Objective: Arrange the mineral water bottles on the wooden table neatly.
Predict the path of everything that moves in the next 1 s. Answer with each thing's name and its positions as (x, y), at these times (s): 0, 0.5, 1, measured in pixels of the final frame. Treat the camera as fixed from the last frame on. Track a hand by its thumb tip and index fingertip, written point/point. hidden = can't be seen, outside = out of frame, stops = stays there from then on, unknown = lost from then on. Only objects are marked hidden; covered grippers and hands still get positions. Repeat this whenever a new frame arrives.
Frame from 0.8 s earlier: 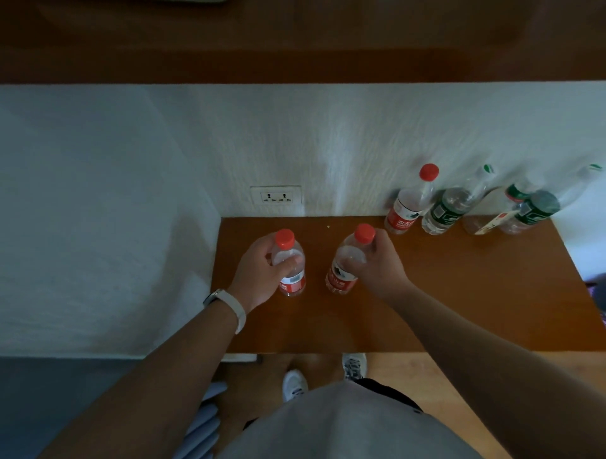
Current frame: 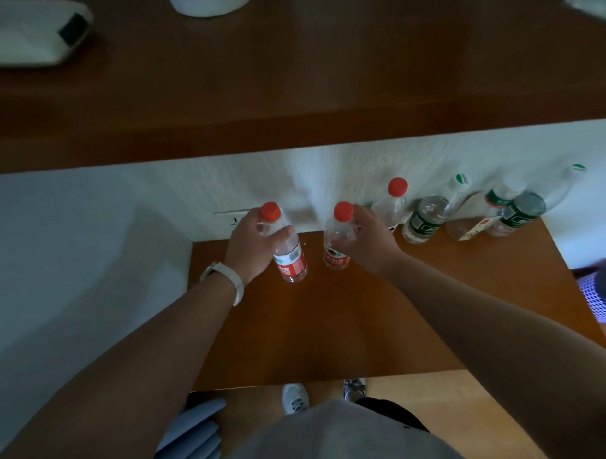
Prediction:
red-capped water bottle: (284, 244) (304, 219) (302, 218)
red-capped water bottle: (339, 238) (339, 218) (338, 216)
left hand: (292, 227)/(278, 216) (319, 204)/(293, 197) (319, 204)/(292, 197)
right hand: (334, 236)/(340, 210) (334, 216)/(341, 188) (333, 218)/(345, 187)

